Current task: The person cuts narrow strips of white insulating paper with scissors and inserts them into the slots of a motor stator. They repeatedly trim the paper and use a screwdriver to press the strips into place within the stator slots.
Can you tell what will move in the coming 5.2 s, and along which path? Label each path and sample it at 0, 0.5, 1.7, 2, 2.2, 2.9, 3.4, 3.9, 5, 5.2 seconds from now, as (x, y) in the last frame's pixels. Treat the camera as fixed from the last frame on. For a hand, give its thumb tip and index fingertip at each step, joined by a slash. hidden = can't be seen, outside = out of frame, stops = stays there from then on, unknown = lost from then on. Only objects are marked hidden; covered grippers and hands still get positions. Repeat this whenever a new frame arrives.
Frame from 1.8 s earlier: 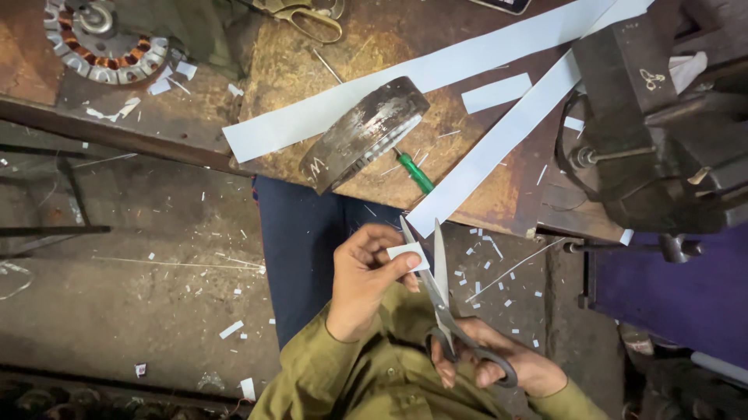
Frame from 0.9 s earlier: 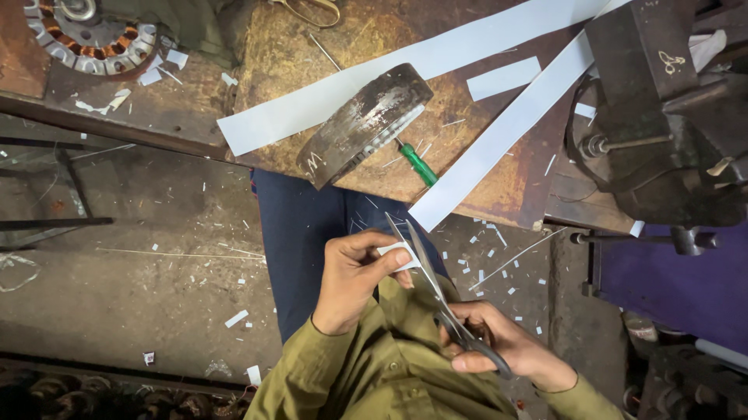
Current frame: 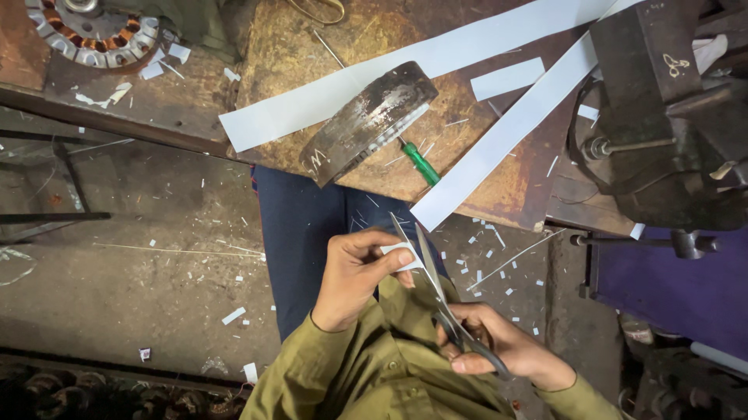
black-handled scissors: (444, 307) (445, 306) (526, 160) stops
dark metal stator ring marked 5M: (369, 124) (369, 124) (369, 124) (369, 124) (369, 124) (361, 112) (343, 111) (353, 118) (376, 135) (367, 138)
small white paper piece: (402, 255) (401, 255) (414, 248) (403, 244) (393, 247) (373, 148) (368, 143) (374, 150) hidden hidden
left hand: (406, 254)/(410, 246) (406, 252)/(408, 247) (399, 247)/(400, 240) (383, 246)/(387, 238) (381, 241)/(383, 240) (342, 164)/(298, 108) (325, 167)/(266, 117) (335, 173)/(275, 127) (346, 188)/(302, 138) (342, 202)/(297, 188)
right hand: (459, 366)/(445, 315) (461, 360)/(447, 326) (426, 254)/(427, 244) (421, 243)/(423, 239) (407, 257)/(404, 240) (382, 160)/(389, 150) (376, 152)/(377, 140) (384, 157)/(388, 143) (419, 173)/(424, 167) (496, 186)/(514, 179)

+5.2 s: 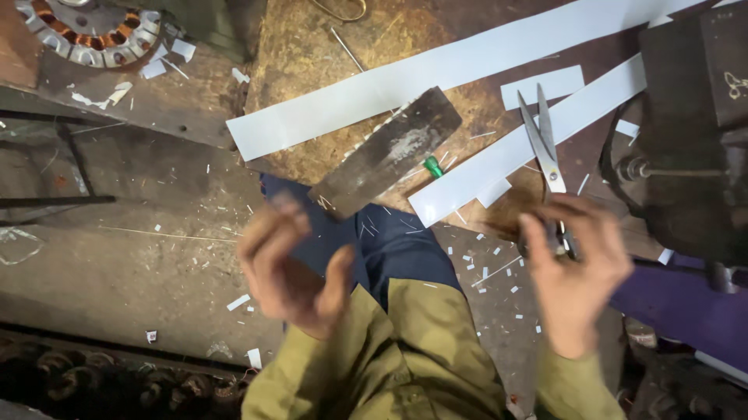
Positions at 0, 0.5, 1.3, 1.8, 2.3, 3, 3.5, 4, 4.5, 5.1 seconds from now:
black-handled scissors: (553, 177) (546, 202) (446, 289) (446, 286) (496, 256) (490, 243) (429, 345) (438, 342) (437, 334) (442, 326)
shorter white paper strip: (561, 120) (568, 118) (540, 153) (540, 151) (562, 131) stops
small white paper piece: hidden hidden (395, 246) (396, 249) (410, 284) (429, 305) (390, 299) (383, 313) (384, 315) (345, 312)
left hand: (353, 240)/(305, 226) (426, 224)/(433, 228) (403, 255)/(408, 266) (403, 259)/(409, 269) (424, 308)/(398, 300) (421, 320)/(410, 308) (395, 303)/(387, 285) (390, 315)/(391, 304) (391, 315)/(393, 307) (360, 305)/(337, 281)
right hand: (520, 214)/(539, 208) (538, 270)/(583, 247) (445, 352)/(447, 329) (449, 344)/(454, 337) (449, 312)/(462, 280) (441, 308)/(457, 282) outside/(427, 375) outside/(442, 377) (461, 403)/(454, 373) (456, 395)/(442, 359)

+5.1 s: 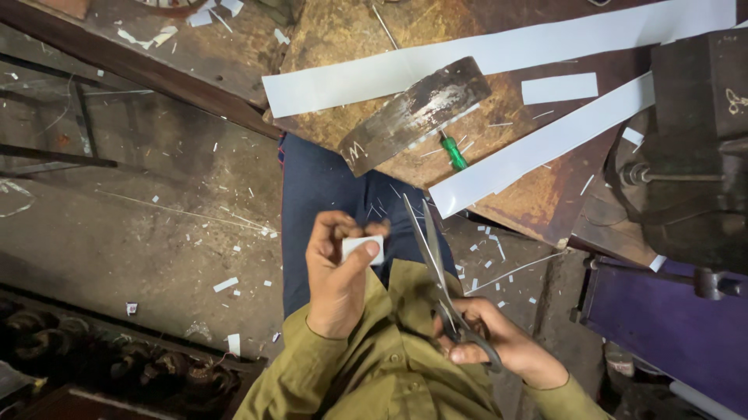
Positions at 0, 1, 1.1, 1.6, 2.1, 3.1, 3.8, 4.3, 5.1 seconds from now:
black-handled scissors: (444, 292) (438, 299) (438, 299) (572, 208) (554, 166) stops
dark metal stator ring marked 5M: (415, 115) (415, 115) (415, 115) (415, 115) (415, 115) (415, 115) (412, 82) (405, 90) (411, 92)
small white paper piece: (362, 250) (392, 262) (392, 263) (411, 263) (436, 263) (421, 244) (423, 137) (416, 136) (427, 145)
left hand: (378, 244)/(358, 220) (396, 258)/(397, 253) (397, 259)/(398, 254) (402, 265)/(398, 255) (422, 265)/(425, 255) (406, 235)/(407, 233) (421, 72)/(392, 15) (406, 102)/(364, 52) (422, 111)/(375, 62)
right hand: (453, 355)/(440, 325) (464, 362)/(457, 335) (464, 364)/(458, 344) (528, 255)/(585, 238) (471, 273)/(479, 257) (428, 259)/(430, 233) (431, 150)/(438, 140) stops

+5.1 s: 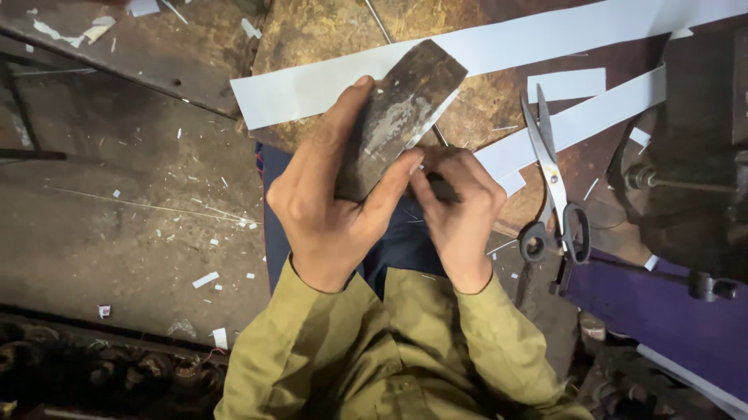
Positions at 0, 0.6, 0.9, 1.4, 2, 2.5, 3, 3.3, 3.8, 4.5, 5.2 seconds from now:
black-handled scissors: (553, 180) (553, 180) (553, 180) (553, 180) (528, 246) (457, 287) (440, 275) (440, 275) (448, 273) (495, 230) (483, 237)
dark metal stator ring marked 5M: (401, 117) (405, 122) (400, 131) (440, 145) (426, 136) stops
shorter white paper strip: (582, 121) (582, 121) (582, 121) (582, 121) (602, 124) (590, 145) (571, 159) (570, 162) (595, 162) stops
small white paper piece: hidden hidden hidden hidden hidden hidden (407, 223) (406, 225) (402, 223) (430, 285) (420, 292)
left hand: (416, 151)/(357, 96) (420, 162)/(366, 98) (415, 173)/(367, 99) (444, 203)/(412, 126) (441, 206)/(444, 211) (433, 224)/(436, 234) (411, 234)/(413, 250) (411, 235)/(414, 250) (404, 235)/(407, 247) (442, 312)/(430, 278) (424, 304)/(424, 279)
right hand: (417, 170)/(430, 158) (423, 173)/(433, 168) (419, 177)/(431, 169) (543, 229)/(568, 220) (543, 318)/(529, 278) (466, 360)/(453, 326) (439, 334)/(445, 314) (442, 330)/(451, 317) (449, 330)/(455, 320) (444, 286)/(461, 260) (437, 304)/(452, 277)

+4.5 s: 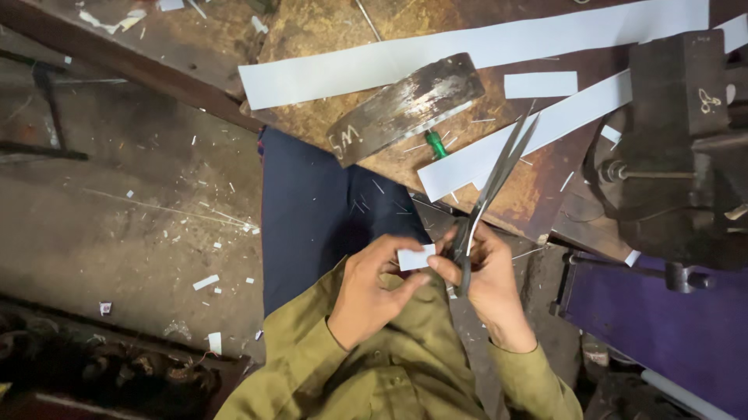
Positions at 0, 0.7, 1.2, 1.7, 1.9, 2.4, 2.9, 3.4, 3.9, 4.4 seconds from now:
black-handled scissors: (478, 211) (467, 217) (416, 294) (418, 291) (418, 292) (413, 291) (412, 294) (419, 293) (419, 291) (561, 175)
small white paper piece: (416, 257) (407, 265) (380, 248) (379, 249) (381, 252) (376, 249) (371, 249) (373, 254) (375, 256) (386, 248)
left hand: (426, 279)/(415, 246) (410, 272)/(410, 251) (386, 246)/(386, 240) (386, 248)/(386, 242) (387, 251)/(389, 245) (380, 248)/(379, 228) (375, 247)/(368, 236) (378, 250)/(379, 245) (380, 253)/(382, 247) (386, 254)/(379, 248)
right hand: (430, 261)/(446, 237) (424, 278)/(438, 254) (455, 358)/(415, 323) (436, 361)/(429, 340) (433, 360)/(434, 343) (421, 358)/(424, 343) (446, 362)/(418, 322) (442, 357)/(428, 306) (437, 359)/(435, 344) (537, 225)/(600, 203)

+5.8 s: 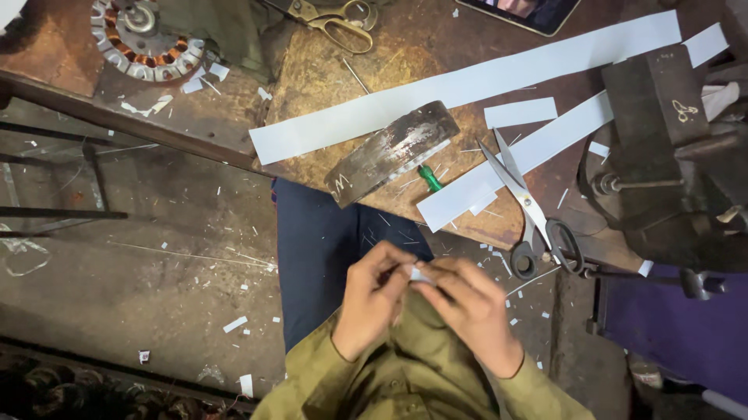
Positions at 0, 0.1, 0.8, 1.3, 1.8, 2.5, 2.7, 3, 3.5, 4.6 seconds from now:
dark metal stator ring marked 5M: (393, 153) (393, 153) (355, 138) (360, 153) (363, 160) (374, 182) (368, 188) (372, 180) (370, 172) (350, 158)
green-handled screwdriver: (423, 169) (423, 169) (423, 169) (423, 169) (423, 169) (423, 169) (402, 137) (447, 116) (500, 127) (450, 287)
long wide white paper strip: (467, 84) (467, 84) (467, 84) (467, 84) (467, 84) (467, 84) (467, 84) (462, 75) (492, 71) (459, 80)
small white paper piece: (420, 273) (430, 248) (382, 184) (388, 189) (393, 194) (383, 202) (379, 208) (380, 203) (388, 195) (379, 201)
left hand: (408, 264)/(410, 257) (415, 245)/(411, 231) (345, 143)/(308, 107) (369, 178)/(317, 140) (371, 185)/(319, 142) (374, 212)/(339, 163) (363, 222)/(328, 170) (373, 211)/(337, 161) (374, 188)/(335, 145) (334, 180)/(300, 144)
right hand: (419, 284)/(425, 266) (430, 262)/(441, 242) (390, 194)/(399, 185) (389, 192)/(395, 184) (405, 213)/(418, 189) (438, 171)/(446, 157) (429, 190)/(444, 148) (452, 136)/(460, 112) (512, 145)/(503, 122) (463, 310)/(459, 285)

